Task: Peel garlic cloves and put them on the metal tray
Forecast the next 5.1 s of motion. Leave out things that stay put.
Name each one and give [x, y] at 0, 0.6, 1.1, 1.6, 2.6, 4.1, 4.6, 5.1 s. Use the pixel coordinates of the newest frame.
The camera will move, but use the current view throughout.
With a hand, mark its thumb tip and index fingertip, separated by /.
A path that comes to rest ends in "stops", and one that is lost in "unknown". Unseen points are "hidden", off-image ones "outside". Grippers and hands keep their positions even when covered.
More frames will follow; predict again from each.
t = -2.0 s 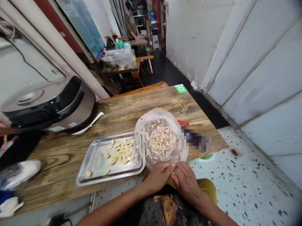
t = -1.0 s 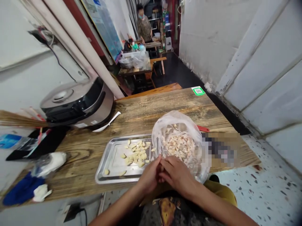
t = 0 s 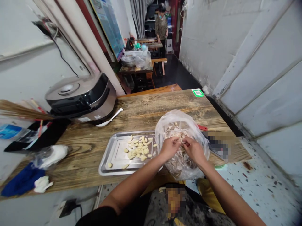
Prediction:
garlic clove: [182, 141] [184, 145] [186, 146] [186, 147] [186, 145] [189, 143] [186, 147] [185, 146]
left hand: [181, 143]/[181, 140] [182, 144]/[183, 145] [184, 147]/[186, 148] [184, 147]/[186, 152] [186, 145]/[187, 148] [186, 145]/[189, 142] [184, 147]/[188, 148] [183, 148]/[185, 151]
right hand: [185, 144]/[182, 142] [184, 146]/[183, 145] [189, 144]/[189, 145] [186, 145]/[188, 146] [188, 148]/[188, 144] [191, 147]/[187, 142] [187, 149]/[183, 145] [187, 149]/[183, 145]

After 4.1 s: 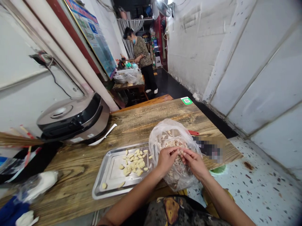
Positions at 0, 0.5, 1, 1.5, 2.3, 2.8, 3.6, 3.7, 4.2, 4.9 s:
garlic clove: [181, 149] [180, 154] [179, 153] [184, 153] [182, 154] [182, 154] [175, 155] [177, 156] [178, 157] [179, 158]
left hand: [178, 152]/[181, 149] [178, 154]/[182, 155] [177, 155]/[179, 158] [177, 157]/[179, 156] [179, 154]/[181, 153] [179, 155]/[182, 153] [175, 157]/[180, 155] [175, 159]/[181, 157] [178, 157]/[179, 155] [178, 159]/[181, 159]
right hand: [183, 153]/[180, 149] [180, 156]/[177, 152] [180, 156]/[177, 153] [184, 153]/[183, 151] [183, 156]/[181, 151] [182, 156]/[183, 155] [179, 158]/[177, 154] [179, 159]/[174, 153] [180, 160]/[176, 154] [181, 160]/[177, 157]

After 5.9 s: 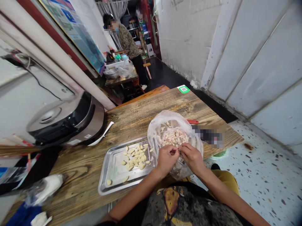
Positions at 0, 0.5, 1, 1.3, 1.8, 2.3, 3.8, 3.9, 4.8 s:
garlic clove: [179, 149] [179, 147] [180, 146] [179, 147] [182, 144] stops
left hand: [177, 150]/[180, 152] [177, 148]/[179, 149] [177, 146]/[180, 146] [178, 147]/[180, 150] [178, 146]/[180, 147] [178, 145]/[181, 144] [179, 144]/[182, 144] [179, 144]/[182, 145] [180, 145]/[182, 149]
right hand: [181, 150]/[177, 150] [179, 149]/[177, 146] [181, 149]/[180, 145] [181, 149]/[179, 148] [183, 144]/[183, 142] [182, 147]/[180, 143] [184, 146]/[181, 141] [184, 147]/[180, 143] [184, 146]/[181, 140]

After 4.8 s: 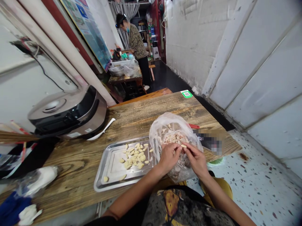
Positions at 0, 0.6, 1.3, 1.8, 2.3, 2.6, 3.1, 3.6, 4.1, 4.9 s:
garlic clove: [183, 146] [182, 147] [181, 148] [180, 147] [179, 147] [181, 149] [178, 153] [137, 154] hidden hidden
left hand: [181, 148]/[183, 152] [177, 149]/[178, 153] [180, 151]/[182, 148] [181, 148]/[181, 145] [181, 148]/[179, 145] [181, 150]/[181, 147] [175, 154]/[177, 152] [136, 155]/[140, 151] [143, 154]/[146, 151] [187, 156]/[187, 140]
right hand: [185, 149]/[182, 143] [184, 149]/[182, 144] [183, 151]/[177, 143] [182, 150]/[179, 147] [183, 151]/[180, 150] [184, 151]/[182, 150] [181, 153]/[179, 157] [179, 140]/[177, 142] [176, 142]/[176, 144] [188, 148]/[180, 144]

